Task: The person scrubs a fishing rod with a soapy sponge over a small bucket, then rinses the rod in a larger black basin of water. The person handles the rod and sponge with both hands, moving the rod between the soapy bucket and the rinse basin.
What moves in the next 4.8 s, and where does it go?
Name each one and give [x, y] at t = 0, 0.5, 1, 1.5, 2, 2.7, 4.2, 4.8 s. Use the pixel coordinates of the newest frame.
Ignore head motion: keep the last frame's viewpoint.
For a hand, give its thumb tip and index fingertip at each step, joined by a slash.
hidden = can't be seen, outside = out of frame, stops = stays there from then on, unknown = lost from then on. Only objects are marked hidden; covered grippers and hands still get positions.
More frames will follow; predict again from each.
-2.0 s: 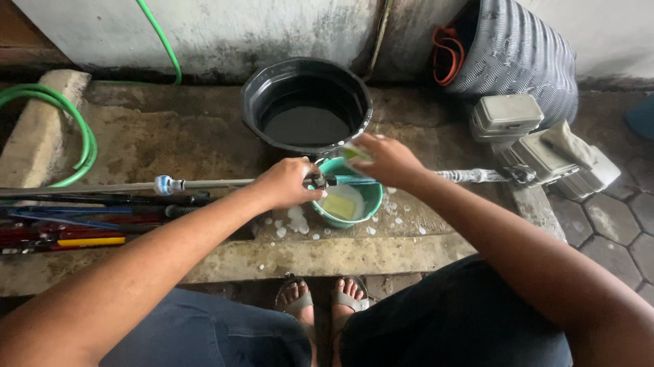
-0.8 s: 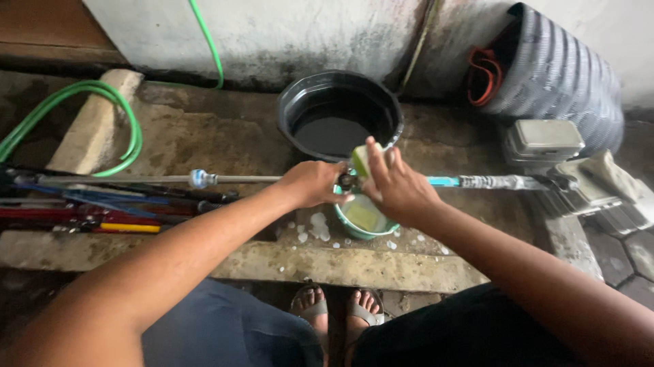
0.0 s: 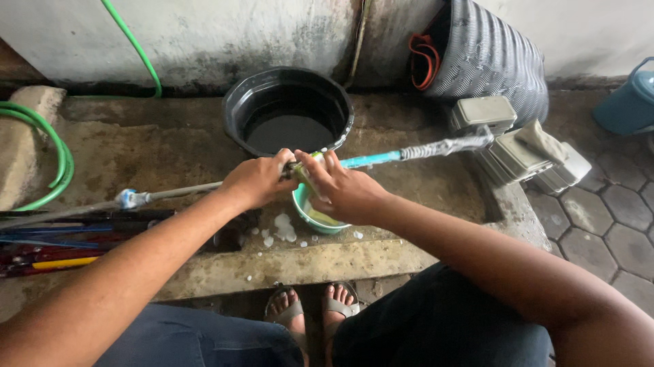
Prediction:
silver and turquoise telescopic rod: [213, 187] [218, 192] [209, 183] [216, 186] [213, 189] [226, 186] [226, 191] [235, 173]
green and white scrubbing sponge brush: [312, 166] [295, 161] [332, 138] [353, 132] [311, 157] [325, 153] [339, 154] [332, 155]
left hand: [302, 184]/[292, 167] [294, 180]/[291, 159] [291, 181]/[293, 158] [288, 168]/[282, 148] [301, 182]/[299, 158] [306, 192]/[304, 181] [315, 184]/[309, 176] [320, 202]/[311, 188]
right hand: [314, 206]/[302, 159] [303, 199]/[291, 151] [331, 164]/[327, 117] [363, 163]/[348, 148] [311, 191]/[315, 136] [314, 183]/[334, 134] [341, 155]/[328, 133] [329, 172]/[336, 146]

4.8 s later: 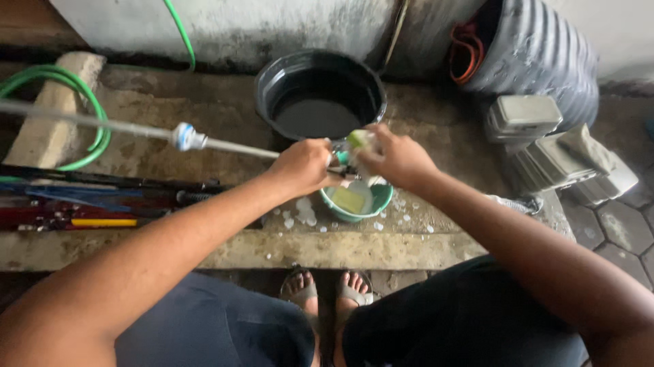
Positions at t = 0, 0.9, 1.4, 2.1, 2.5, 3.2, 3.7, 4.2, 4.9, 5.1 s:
silver and turquoise telescopic rod: [264, 154] [262, 150] [265, 150] [292, 159] [306, 187] [304, 185] [307, 189] [304, 185] [302, 175] [303, 176]
green and white scrubbing sponge brush: [362, 144] [358, 179] [365, 152] [379, 138] [375, 150] [362, 190] [369, 186] [364, 175] [374, 166] [372, 174]
left hand: [346, 190]/[338, 176] [341, 195]/[323, 179] [343, 191]/[329, 176] [330, 171]/[330, 187] [315, 191]/[298, 211] [322, 192]/[302, 203] [330, 196]/[305, 207] [328, 190]/[303, 206] [315, 179]/[294, 190] [316, 179]/[296, 187]
right hand: [358, 161]/[366, 135] [365, 165]/[377, 151] [359, 175]/[373, 166] [375, 156]/[384, 154] [375, 164]/[384, 161] [378, 200]/[344, 182] [373, 208]/[351, 181] [367, 210]/[347, 183] [382, 198]/[368, 150] [379, 203]/[358, 156]

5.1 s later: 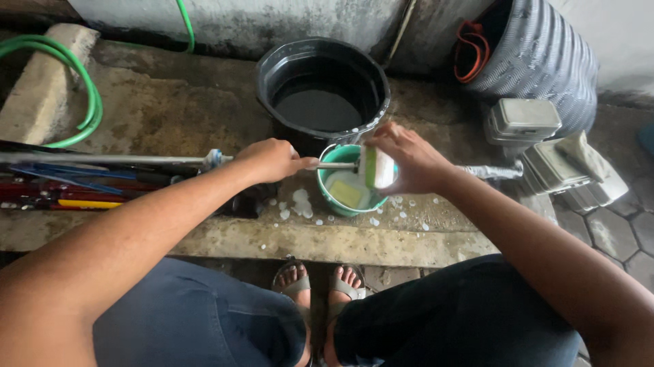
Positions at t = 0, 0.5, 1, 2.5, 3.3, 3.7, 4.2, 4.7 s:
green and white scrubbing sponge brush: [375, 167] [380, 153] [382, 149] [387, 148] [379, 166] [393, 155] [385, 146] [386, 151]
left hand: [319, 168]/[297, 175] [319, 179]/[308, 180] [322, 170]/[310, 174] [317, 169]/[303, 173] [324, 180]/[319, 170] [315, 176]/[306, 169] [315, 167]/[304, 166] [318, 172]/[311, 168]
right hand: [380, 197]/[362, 148] [378, 187]/[377, 135] [365, 170]/[392, 135] [381, 179]/[385, 134] [372, 193]/[370, 161] [387, 189]/[389, 146] [372, 174]/[385, 131] [374, 182]/[389, 141]

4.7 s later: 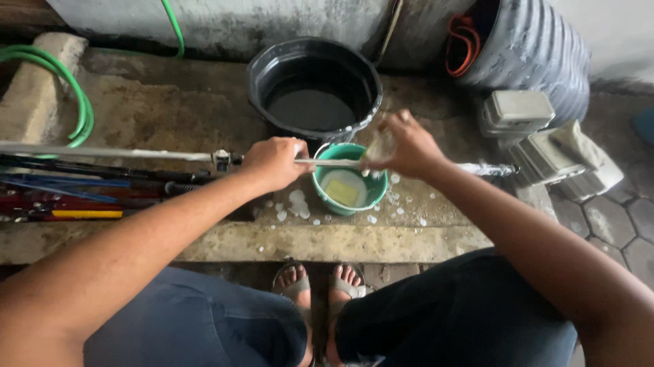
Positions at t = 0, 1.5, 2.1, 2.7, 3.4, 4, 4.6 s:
silver and turquoise telescopic rod: [299, 161] [302, 157] [302, 162] [308, 161] [302, 162] [311, 170] [333, 166]
green and white scrubbing sponge brush: [378, 149] [368, 153] [377, 142] [378, 158] [368, 162] [367, 166] [369, 157]
left hand: [311, 173]/[304, 170] [308, 167]/[303, 158] [308, 174]/[304, 163] [312, 176]/[309, 163] [309, 177]/[303, 169] [323, 183]/[315, 174] [315, 179]/[309, 174]
right hand: [367, 180]/[381, 138] [355, 186]/[364, 138] [365, 168]/[369, 126] [366, 162]/[360, 154] [370, 190]/[353, 148] [362, 197]/[349, 153] [368, 188]/[353, 143]

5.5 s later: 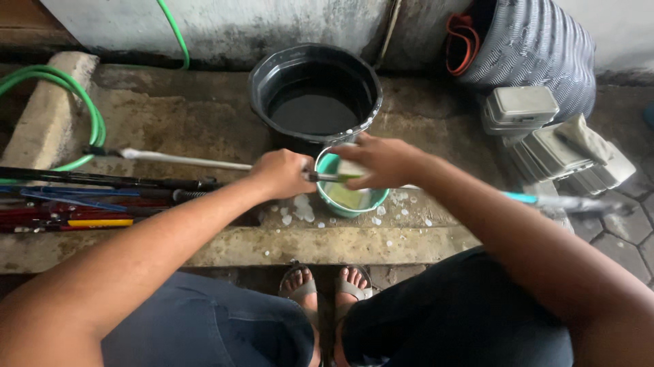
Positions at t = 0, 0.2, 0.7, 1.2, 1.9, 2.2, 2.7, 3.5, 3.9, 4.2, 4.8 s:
silver and turquoise telescopic rod: [373, 182] [356, 177] [352, 175] [365, 173] [351, 164] [368, 187] [380, 193] [374, 156] [379, 150] [385, 164] [387, 177]
green and white scrubbing sponge brush: [353, 170] [391, 170] [377, 171] [358, 167] [401, 149] [336, 177] [332, 173] [336, 174] [334, 145] [336, 156] [329, 158]
left hand: [321, 194]/[308, 183] [302, 184]/[287, 174] [304, 186]/[288, 177] [310, 187]/[296, 177] [295, 188]/[286, 193] [317, 202]/[307, 204] [327, 205]/[315, 191] [310, 200]/[311, 182] [317, 195]/[316, 166] [337, 201]/[324, 137] [333, 190]/[320, 148]
right hand: [345, 196]/[331, 156] [383, 194]/[371, 154] [375, 193]/[357, 157] [355, 196]/[337, 150] [398, 183]/[385, 141] [333, 211]/[319, 169] [324, 196]/[326, 162] [358, 212]/[323, 187] [326, 185]/[329, 115] [330, 190]/[329, 133] [370, 183]/[364, 190]

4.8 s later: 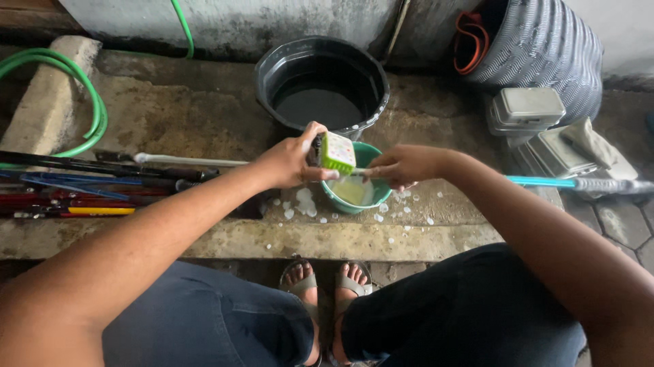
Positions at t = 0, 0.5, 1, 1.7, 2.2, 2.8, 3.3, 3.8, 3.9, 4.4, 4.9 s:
silver and turquoise telescopic rod: [393, 174] [396, 168] [391, 163] [401, 165] [402, 168] [403, 164] [408, 163] [405, 168] [405, 175] [409, 174] [406, 168]
green and white scrubbing sponge brush: [336, 153] [330, 160] [314, 148] [340, 163] [331, 160] [316, 149] [327, 148] [332, 154] [342, 159] stops
left hand: [339, 185]/[327, 142] [326, 193]/[341, 143] [330, 168]/[317, 141] [354, 198]/[354, 157] [342, 189]/[345, 158] [324, 177]/[330, 141] [329, 158]/[337, 137] [326, 156]/[337, 148] [337, 161]/[346, 154] [336, 168]/[346, 155] [333, 177]/[349, 151]
right hand: [376, 179]/[369, 187] [369, 179]/[361, 175] [373, 177]/[368, 171] [375, 175]/[366, 172] [380, 169]/[367, 161] [389, 168]/[383, 170] [385, 168]/[374, 159] [378, 174]/[367, 170] [370, 178]/[363, 179] [368, 178]/[357, 170] [372, 176]/[361, 164]

